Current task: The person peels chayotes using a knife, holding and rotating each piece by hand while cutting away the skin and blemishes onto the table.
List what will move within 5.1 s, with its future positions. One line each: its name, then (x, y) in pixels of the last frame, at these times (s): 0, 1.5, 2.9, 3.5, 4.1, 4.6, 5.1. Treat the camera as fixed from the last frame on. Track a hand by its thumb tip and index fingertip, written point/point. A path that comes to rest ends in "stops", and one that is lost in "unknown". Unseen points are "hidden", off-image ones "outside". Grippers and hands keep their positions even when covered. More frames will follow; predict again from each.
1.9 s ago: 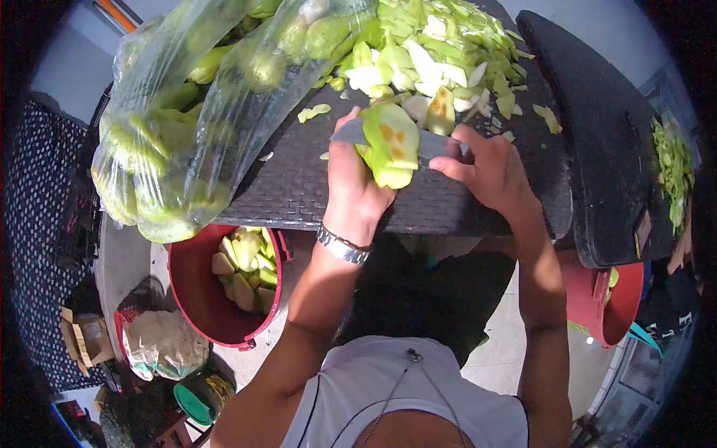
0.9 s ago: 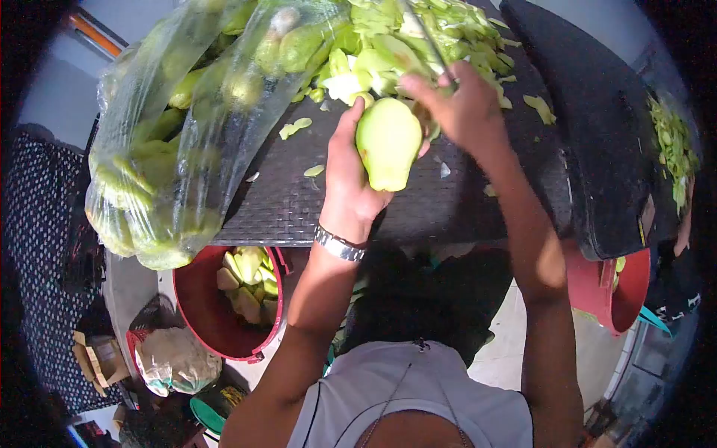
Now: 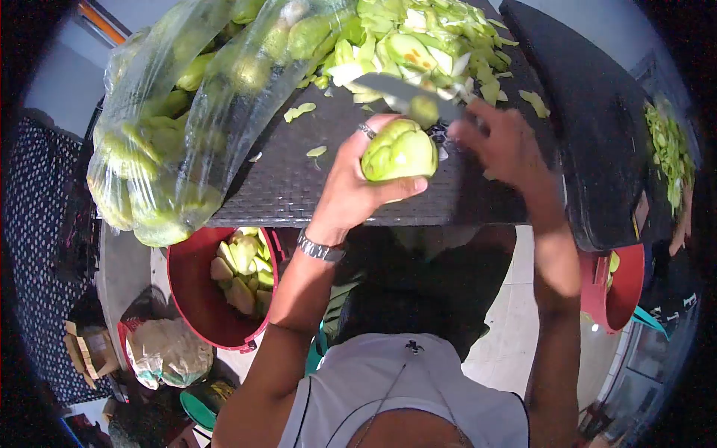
green chayote: (399, 153) (398, 152) (400, 144) (405, 131) (391, 145) (359, 128) (317, 138)
large kitchen knife: (414, 97) (382, 181) (420, 96) (378, 159) (404, 103) (423, 100) (440, 98)
left hand: (425, 181)/(406, 128) (406, 196)/(411, 149) (425, 192)/(404, 117) (411, 191)/(406, 130) (401, 181)/(388, 119) (316, 108)/(355, 93) (265, 120)/(307, 105)
right hand: (447, 135)/(475, 128) (429, 201)/(460, 166) (450, 146)/(475, 132) (430, 184)/(450, 163) (438, 137)/(452, 137) (447, 134)/(459, 149) (448, 147)/(478, 144)

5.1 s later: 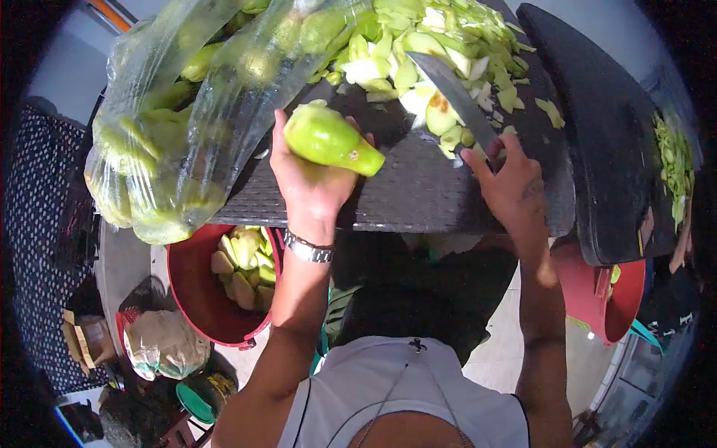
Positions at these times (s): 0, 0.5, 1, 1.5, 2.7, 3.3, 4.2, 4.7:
green chayote: (329, 139) (409, 177) (392, 156) (422, 156) (409, 165) (420, 157) (409, 156) (407, 155)
large kitchen knife: (459, 103) (517, 79) (455, 136) (379, 205) (385, 173) (381, 204) (368, 199) (371, 206)
left hand: (274, 117)/(319, 103) (379, 135)/(434, 140) (365, 144)/(411, 129) (398, 143)/(438, 148) (375, 144)/(405, 142) (391, 144)/(413, 144) (373, 129)/(423, 146) (372, 131)/(410, 133)
right hand: (465, 155)/(494, 153) (488, 138)/(499, 152) (478, 163)/(495, 168) (409, 247)/(457, 204) (433, 202)/(468, 186) (415, 236)/(456, 201) (406, 240)/(447, 201) (408, 235)/(442, 191)

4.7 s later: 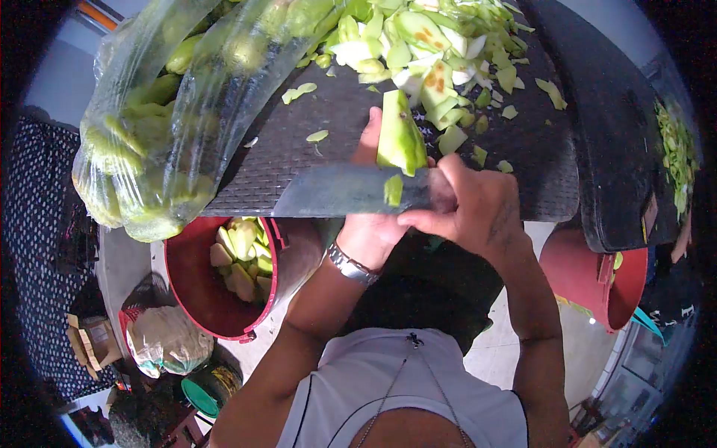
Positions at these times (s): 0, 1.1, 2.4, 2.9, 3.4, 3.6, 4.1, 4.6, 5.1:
green chayote: (401, 137) (399, 155) (381, 143) (389, 122) (395, 121) (397, 154) (397, 131) (401, 136) (399, 123)
large kitchen knife: (364, 192) (398, 97) (369, 129) (359, 151) (355, 149) (401, 71) (351, 188) (351, 191) (357, 159)
left hand: (362, 112)/(404, 113) (366, 114)/(409, 122) (332, 110)/(371, 101) (350, 108)/(391, 101) (346, 101)/(390, 96) (362, 112)/(414, 115) (364, 94)/(404, 104) (370, 107)/(408, 114) (357, 119)/(391, 108)
right hand: (405, 222)/(440, 174) (437, 149)/(459, 150) (418, 173)/(447, 162) (410, 191)/(446, 169) (406, 189)/(447, 156) (437, 124)/(465, 120) (399, 227)/(436, 181) (400, 228)/(434, 178) (412, 208)/(451, 176)

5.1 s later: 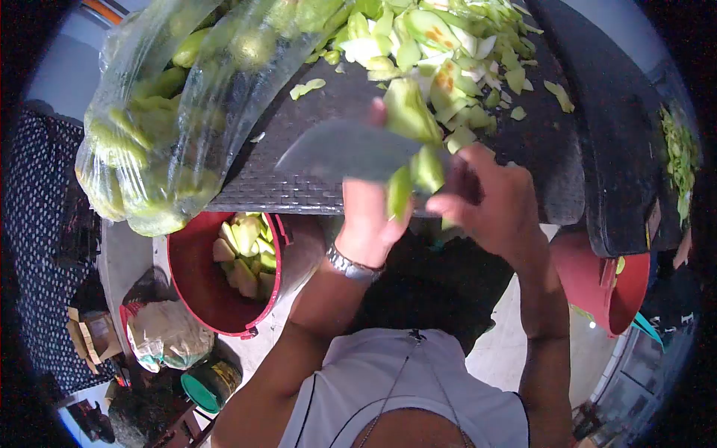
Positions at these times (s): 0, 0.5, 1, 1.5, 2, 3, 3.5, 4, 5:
green chayote: (410, 121) (405, 157) (415, 153) (400, 146) (415, 131) (410, 149) (415, 93) (423, 106) (416, 136)
large kitchen knife: (367, 156) (398, 108) (412, 86) (460, 52) (366, 180) (397, 101) (369, 130) (371, 147) (404, 90)
left hand: (369, 115)/(403, 105) (372, 111)/(408, 108) (400, 117)/(426, 116) (366, 110)/(411, 106) (390, 104)/(426, 113) (387, 106)/(411, 106) (381, 69)/(416, 63) (393, 82)/(434, 84) (385, 88)/(408, 89)
right hand: (422, 207)/(461, 176) (438, 166)/(477, 147) (445, 153)/(478, 137) (486, 108)/(497, 116) (411, 220)/(443, 166) (446, 142)/(479, 141) (423, 167)/(460, 143) (418, 190)/(456, 144) (446, 137)/(480, 137)

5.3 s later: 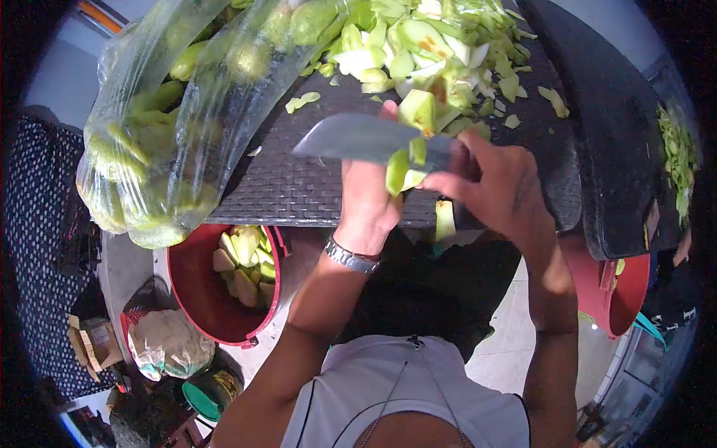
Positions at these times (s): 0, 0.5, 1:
green chayote: (416, 132) (409, 143) (406, 145)
large kitchen knife: (379, 141) (437, 77) (437, 82)
right hand: (429, 178)/(472, 157) (459, 125)/(485, 129) (463, 130)/(490, 138)

